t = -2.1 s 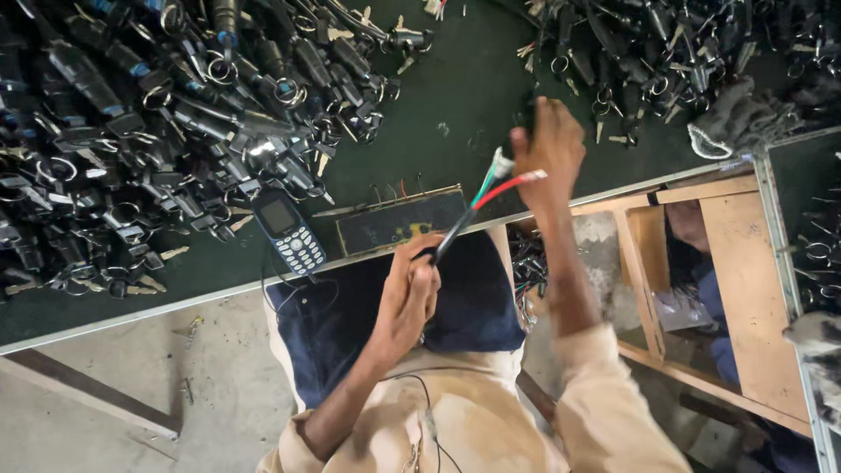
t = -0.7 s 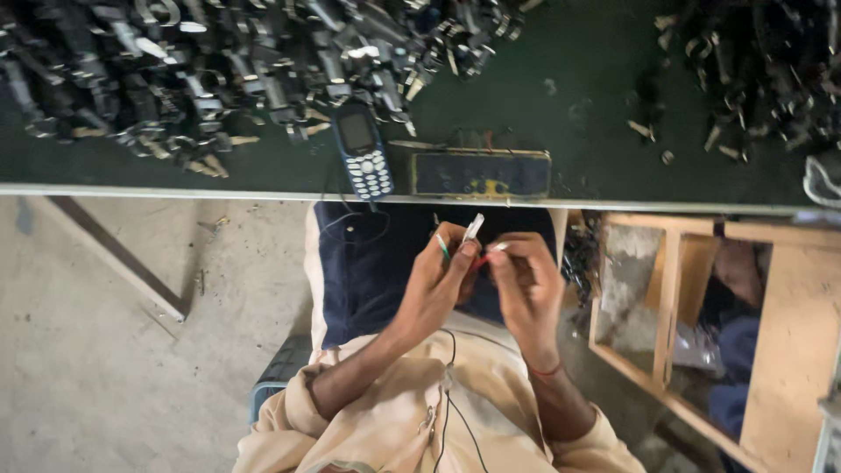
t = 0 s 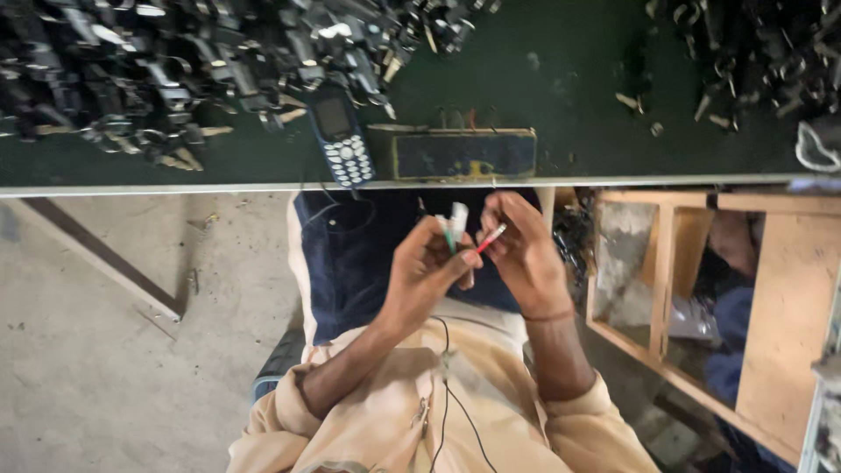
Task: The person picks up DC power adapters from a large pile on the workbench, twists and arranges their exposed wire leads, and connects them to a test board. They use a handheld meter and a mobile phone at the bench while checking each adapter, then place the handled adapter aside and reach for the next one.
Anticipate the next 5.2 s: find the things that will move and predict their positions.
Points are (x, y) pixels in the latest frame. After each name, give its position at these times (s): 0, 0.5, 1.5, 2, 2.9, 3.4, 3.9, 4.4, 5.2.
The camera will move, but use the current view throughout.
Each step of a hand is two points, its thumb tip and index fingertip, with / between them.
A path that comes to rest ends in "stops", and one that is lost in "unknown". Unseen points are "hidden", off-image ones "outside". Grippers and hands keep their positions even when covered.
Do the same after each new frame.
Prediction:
black key switch with coloured wire leads: (463, 258) (468, 265) (456, 262) (455, 244) (459, 242) (460, 243) (460, 241) (460, 237) (465, 255)
left hand: (471, 253)/(462, 244) (473, 266)/(476, 262) (456, 239)/(462, 234) (460, 210)/(463, 212) (463, 207)/(466, 207) (465, 207)/(468, 205) (466, 205)/(466, 202) (458, 205)/(456, 201) (454, 214)/(454, 225)
right hand: (510, 205)/(494, 207) (493, 215)/(471, 226) (506, 222)/(488, 231) (494, 216)/(482, 223) (488, 194)/(477, 206) (492, 201)/(481, 209) (495, 198)/(477, 208) (469, 201)/(463, 207) (474, 201)/(469, 203)

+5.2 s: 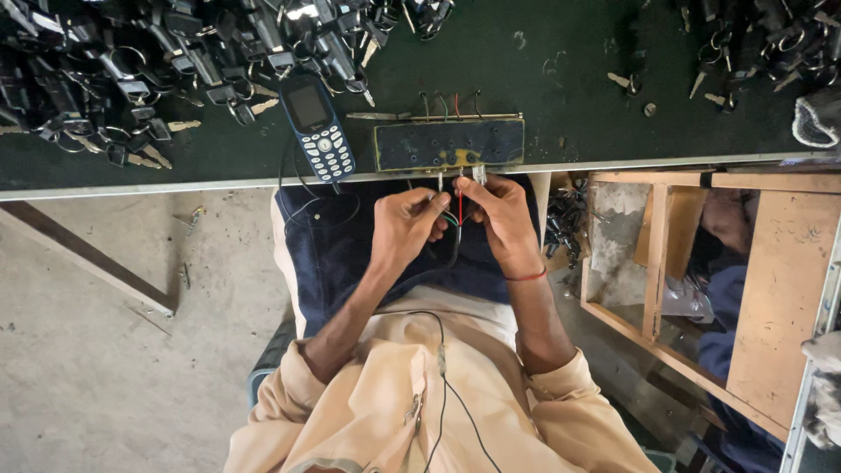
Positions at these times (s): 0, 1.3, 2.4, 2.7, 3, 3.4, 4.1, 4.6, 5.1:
black key switch with coloured wire leads: (457, 239) (458, 241) (449, 234) (450, 238) (447, 237) (442, 225) (419, 236) (412, 231) (423, 239)
left hand: (445, 197)/(445, 209) (452, 194)/(453, 209) (438, 188)/(438, 191) (429, 191)/(423, 193) (430, 183)/(426, 189) (428, 173)/(425, 176) (491, 278)/(488, 258) (507, 261)/(505, 236) (497, 257)/(492, 227)
right hand: (465, 183)/(460, 185) (462, 187)/(456, 192) (449, 193)/(447, 197) (453, 192)/(447, 191) (470, 207)/(450, 201) (437, 218)/(422, 210) (506, 277)/(515, 275) (713, 223)/(712, 223) (541, 221)/(531, 206)

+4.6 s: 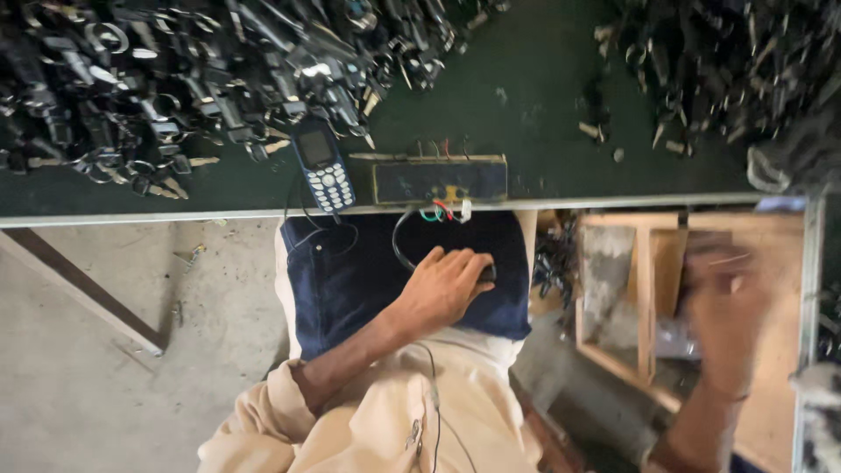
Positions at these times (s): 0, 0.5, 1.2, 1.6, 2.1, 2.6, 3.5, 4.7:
black key switch with coloured wire leads: (407, 263) (416, 269) (415, 270) (411, 269) (493, 243) hidden hidden hidden
left hand: (497, 292)/(494, 268) (487, 288)/(482, 259) (490, 286)/(489, 260) (474, 291)/(488, 264) (514, 278)/(502, 217) (82, 31)/(95, 36) (440, 229)/(460, 202) (461, 249)/(471, 249)
right hand: (684, 256)/(684, 257) (525, 252)/(516, 239) (518, 263)/(526, 266) (507, 257)/(510, 268) (832, 460)/outside outside (626, 424)/(607, 291) (504, 214)/(493, 196)

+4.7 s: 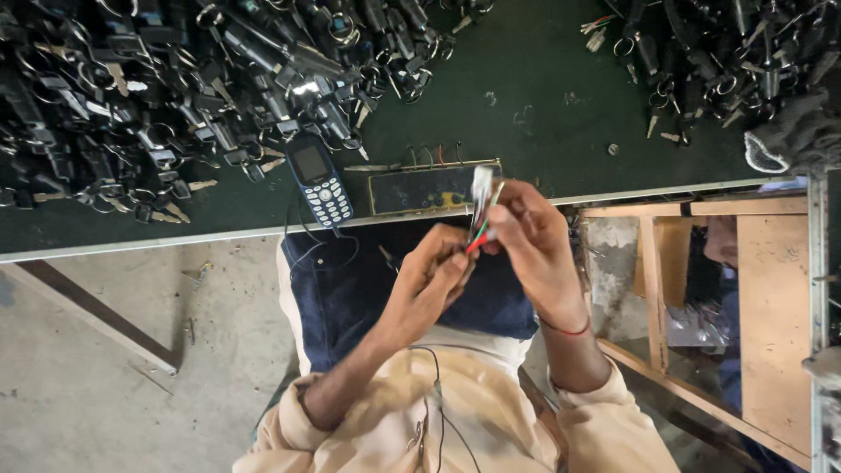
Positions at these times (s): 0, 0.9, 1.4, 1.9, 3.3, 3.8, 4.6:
black key switch with coloured wire leads: (472, 244) (452, 261) (454, 266) (451, 278) (464, 282) (444, 269) (447, 263)
left hand: (462, 254)/(472, 253) (463, 265)/(465, 265) (458, 264)/(464, 275) (468, 286)/(471, 268) (467, 285)/(470, 276) (448, 242)/(448, 240) (450, 233)/(449, 231)
right hand: (503, 217)/(491, 200) (480, 265)/(479, 265) (497, 238)/(479, 238) (499, 229)/(480, 242) (478, 259)/(476, 265) (494, 245)/(476, 234) (488, 239)/(471, 243)

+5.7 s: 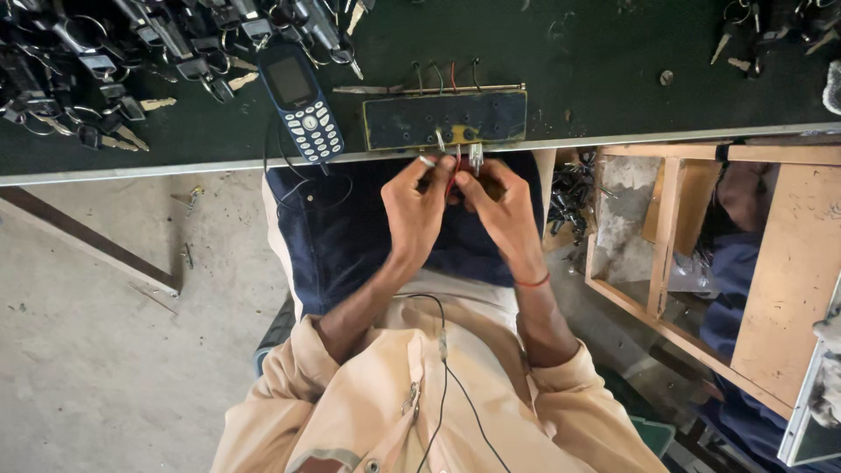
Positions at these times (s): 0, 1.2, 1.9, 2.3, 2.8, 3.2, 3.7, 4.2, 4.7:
black key switch with coloured wire leads: (452, 194) (450, 220) (449, 221) (441, 222) (420, 213) (415, 226) (416, 227) (424, 228) (414, 232)
left hand: (449, 161)/(451, 160) (438, 170)/(443, 182) (429, 165)/(424, 194) (432, 158)/(424, 193) (431, 148)/(438, 176) (501, 277)/(517, 233) (511, 258)/(506, 237) (508, 248)/(508, 213) (497, 249)/(496, 209)
right hand: (463, 173)/(461, 174) (463, 159)/(455, 160) (464, 158)/(457, 161) (476, 186)/(456, 183) (470, 228)/(462, 209) (521, 253)/(507, 244) (591, 260)/(572, 251) (538, 207)/(559, 194) (525, 210)/(525, 195)

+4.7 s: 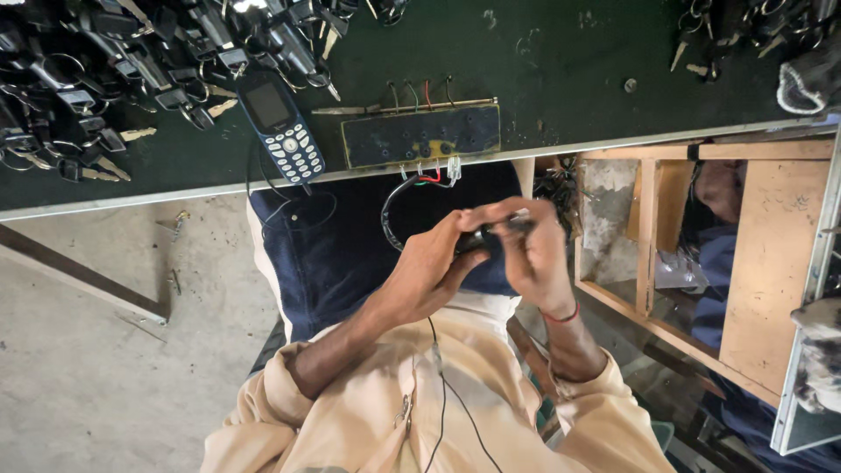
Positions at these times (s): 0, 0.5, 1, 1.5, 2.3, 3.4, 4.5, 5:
black key switch with coloured wire leads: (398, 246) (425, 265) outside hidden hidden hidden hidden hidden
black key switch with coloured wire leads: hidden hidden hidden hidden (456, 142) (413, 226) (440, 253) (445, 255)
left hand: (480, 257)/(477, 218) (521, 312)/(536, 278) outside (335, 171)/(362, 154) (444, 163)/(463, 129) (435, 225)/(437, 240) (433, 239)/(440, 227) (443, 239)/(449, 234)
right hand: (504, 218)/(503, 204) (559, 235)/(551, 171) (839, 211)/(840, 195) outside (445, 219)/(446, 212) (490, 200)/(479, 204) (443, 231)/(445, 236) (450, 232)/(453, 237)

